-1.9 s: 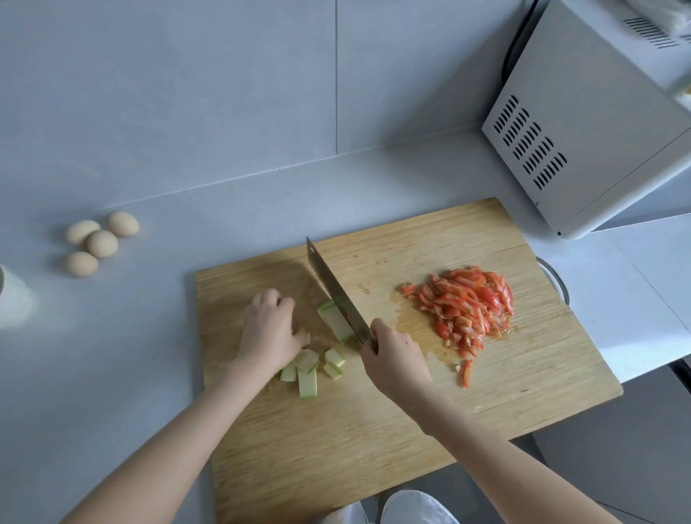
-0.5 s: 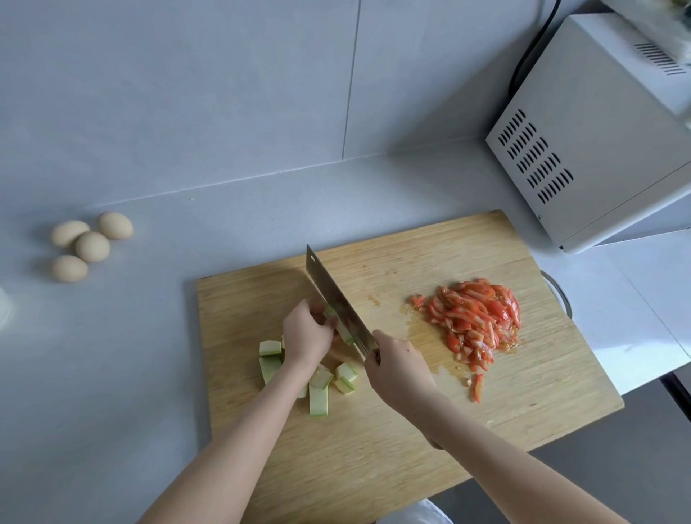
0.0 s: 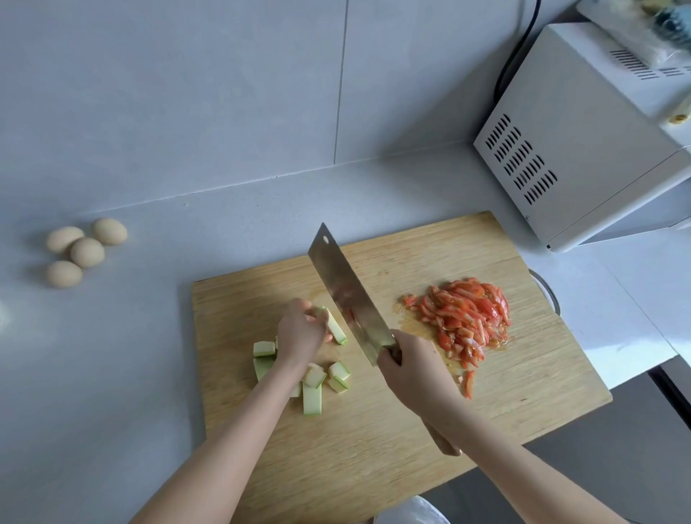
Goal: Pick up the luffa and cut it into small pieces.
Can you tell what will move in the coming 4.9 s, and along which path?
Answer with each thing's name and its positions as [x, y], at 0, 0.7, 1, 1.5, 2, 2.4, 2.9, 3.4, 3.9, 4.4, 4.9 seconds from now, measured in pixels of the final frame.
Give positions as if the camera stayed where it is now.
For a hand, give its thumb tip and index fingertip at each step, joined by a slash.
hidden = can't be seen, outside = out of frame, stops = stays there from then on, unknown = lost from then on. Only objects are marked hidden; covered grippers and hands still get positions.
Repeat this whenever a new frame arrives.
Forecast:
steel cleaver with wooden handle: [362, 313] [402, 308] [396, 309] [368, 303] [345, 296] [346, 297] [347, 298] [343, 306] [335, 308] [336, 304] [338, 302]
long pale green luffa slab: [327, 324] [321, 319] [331, 322] [334, 303] [326, 303] [325, 304] [323, 305] [319, 307] stops
left hand: [322, 307]/[313, 303] [310, 308]/[320, 302] [339, 309]/[310, 317] [318, 309]/[330, 284] [320, 304]/[318, 284] [317, 299]/[323, 283] [310, 304]/[311, 299] [311, 304]/[310, 299] stops
right hand: [386, 351]/[391, 366] [411, 338]/[412, 340] [415, 340]/[408, 344] [392, 336]/[392, 349] [373, 330]/[371, 341] [372, 332]/[374, 344] [376, 328]/[375, 344] [369, 338]/[370, 354] [360, 338]/[360, 354] stops

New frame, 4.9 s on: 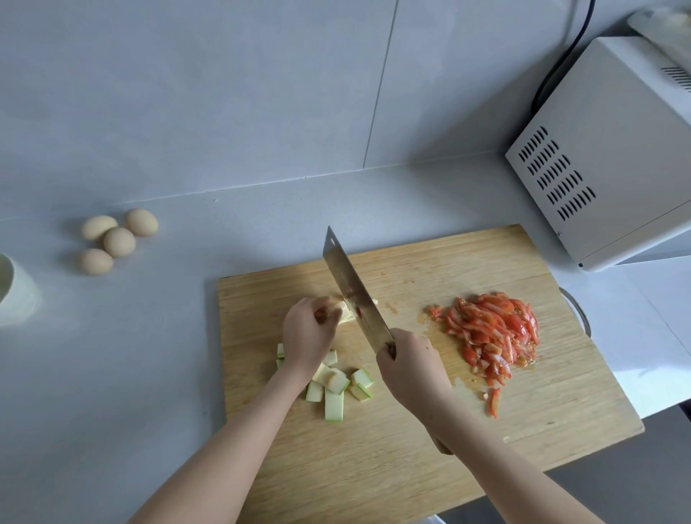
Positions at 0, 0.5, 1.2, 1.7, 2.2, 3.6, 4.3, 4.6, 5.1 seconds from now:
steel cleaver with wooden handle: [367, 309] [360, 312] [347, 311] [351, 309] [341, 310] [387, 325] [382, 343] [391, 331] [406, 333]
long pale green luffa slab: [343, 312] [337, 315] [333, 316] [333, 315] [331, 320] [353, 310] hidden hidden hidden
left hand: [339, 305]/[332, 300] [331, 310]/[331, 311] [322, 309]/[329, 310] [320, 317]/[328, 311] [315, 318]/[325, 319] [276, 277]/[279, 276] [378, 297]/[367, 264] [370, 255]/[358, 254] [361, 290]/[343, 256]
right hand: [389, 346]/[389, 362] [382, 351]/[382, 367] [367, 345]/[364, 360] [370, 347]/[367, 362] [362, 348]/[359, 360] [408, 351]/[404, 342] [432, 372]/[427, 362] [450, 362]/[445, 354] [465, 361]/[460, 358]

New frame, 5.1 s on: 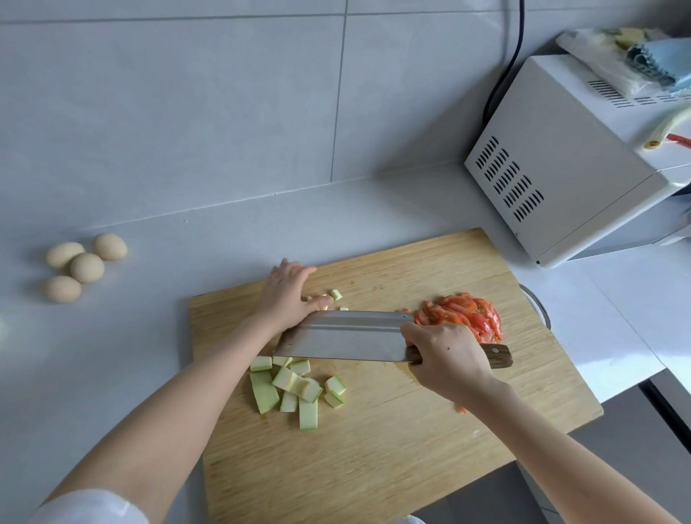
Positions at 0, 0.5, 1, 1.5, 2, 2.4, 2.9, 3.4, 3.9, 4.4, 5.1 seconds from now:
steel cleaver with wooden handle: [373, 337] [362, 354] [345, 361] [340, 356] [321, 345] [306, 340] [307, 330] [300, 333] [296, 336] [299, 337] [291, 335]
small pale green luffa chunk: [261, 363] [261, 363] [256, 365] [281, 344] [276, 329] [275, 338] [267, 322] [265, 320] [265, 321] [266, 323] [263, 327]
pale green luffa wedge: [282, 361] [282, 361] [282, 361] [278, 353] [274, 346] stops
left hand: [331, 299]/[313, 267] [257, 324]/[251, 344] [265, 363]/[251, 363] [293, 346]/[271, 340] [276, 324]/[270, 334] [269, 325]/[265, 331] [271, 314]/[260, 339] [263, 319]/[258, 324] [268, 321]/[265, 323] [269, 323]/[267, 324] [266, 324]/[269, 320]
right hand: [430, 360]/[423, 357] [401, 391]/[399, 380] [378, 397]/[379, 391] [372, 392]/[374, 384] [351, 379]/[352, 380] [338, 365]/[344, 384] [335, 357]/[342, 374] [331, 360]/[336, 376] [325, 360]/[328, 377] [334, 364]/[337, 381] [323, 356]/[327, 373]

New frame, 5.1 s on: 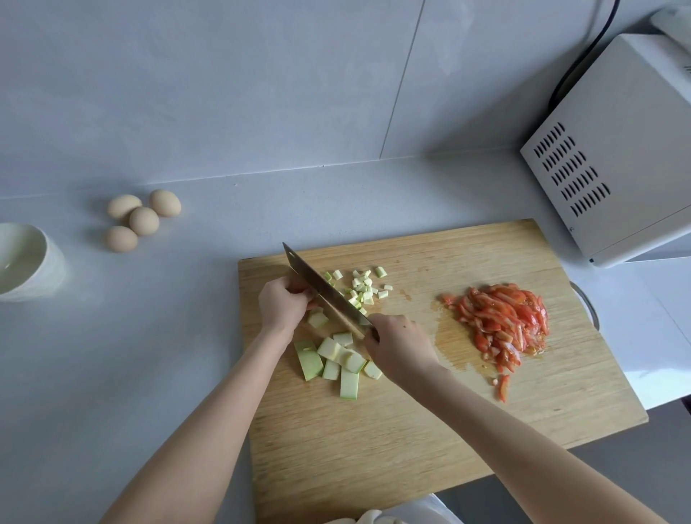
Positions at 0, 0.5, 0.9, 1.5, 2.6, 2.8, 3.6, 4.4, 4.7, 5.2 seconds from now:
steel cleaver with wooden handle: [341, 305] [346, 303] [338, 292] [403, 324] [393, 333] [383, 340] [395, 340] [358, 322] [359, 320] [378, 331]
pale green luffa wedge: [317, 320] [317, 320] [317, 320] hidden hidden hidden [317, 316] [335, 326] [329, 323] [335, 320]
left hand: [312, 293]/[316, 290] [314, 289]/[314, 291] [316, 289]/[319, 290] [364, 268]/[349, 256] [440, 303]/[438, 296] [403, 272]/[400, 272] [320, 310]/[311, 306] [330, 318]/[329, 314] [322, 327]/[324, 317] [333, 325]/[327, 317]
right hand: [371, 329]/[376, 346] [378, 327]/[381, 343] [371, 316]/[374, 332] [449, 355]/[439, 351] [445, 345]/[437, 349] [443, 350]/[433, 356] [430, 367]/[425, 379] [390, 344]/[393, 358] [391, 343]/[388, 352] [415, 354]/[415, 368]

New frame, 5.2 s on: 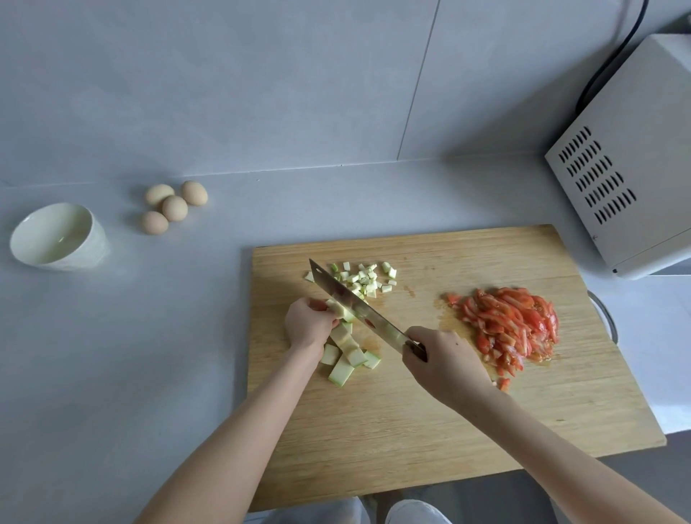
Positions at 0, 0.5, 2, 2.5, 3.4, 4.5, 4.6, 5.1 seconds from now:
steel cleaver with wooden handle: [373, 319] [370, 316] [392, 315] [398, 326] [387, 327] [378, 328] stops
left hand: [335, 314]/[331, 306] [333, 310]/[330, 307] [360, 313]/[340, 302] [351, 310]/[341, 306] [338, 308]/[341, 305] [334, 306]/[337, 303] stops
right hand: [408, 344]/[405, 357] [408, 341]/[413, 358] [429, 344]/[440, 368] [435, 351]/[445, 373] [425, 348]/[432, 369] [415, 352]/[423, 373] [418, 354]/[427, 375] [413, 356]/[420, 378]

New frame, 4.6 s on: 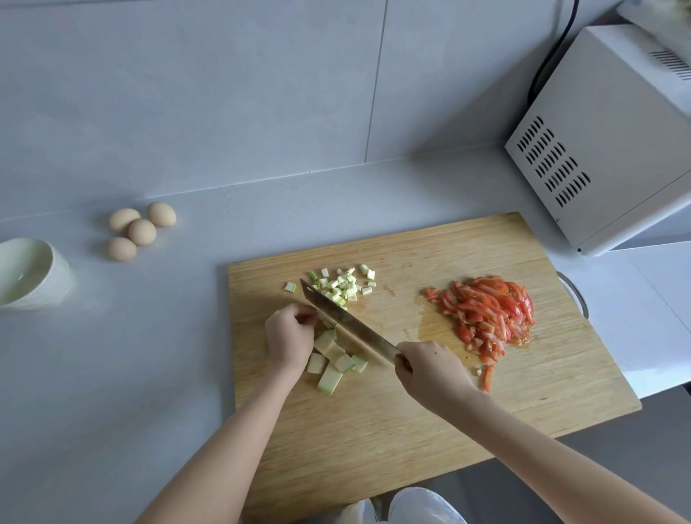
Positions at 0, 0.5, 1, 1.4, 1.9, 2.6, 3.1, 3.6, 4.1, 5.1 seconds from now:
steel cleaver with wooden handle: [363, 332] [361, 336] [387, 333] [397, 325] [416, 321] [405, 306] [392, 318] [375, 316] [374, 323] [378, 324]
left hand: [316, 314]/[318, 311] [312, 315]/[317, 311] [274, 266]/[275, 272] [371, 294]/[365, 279] [352, 261]/[327, 276] [321, 267]/[311, 278] [313, 263]/[306, 272] [286, 298]/[287, 305] [315, 302]/[311, 315] [318, 301]/[308, 299]
right hand: [403, 352]/[413, 373] [398, 355]/[407, 376] [429, 368]/[424, 360] [448, 356]/[439, 352] [471, 356]/[461, 346] [432, 341]/[428, 337] [428, 352]/[425, 357] [415, 328]/[413, 336] [411, 349]/[410, 361] [417, 349]/[415, 366]

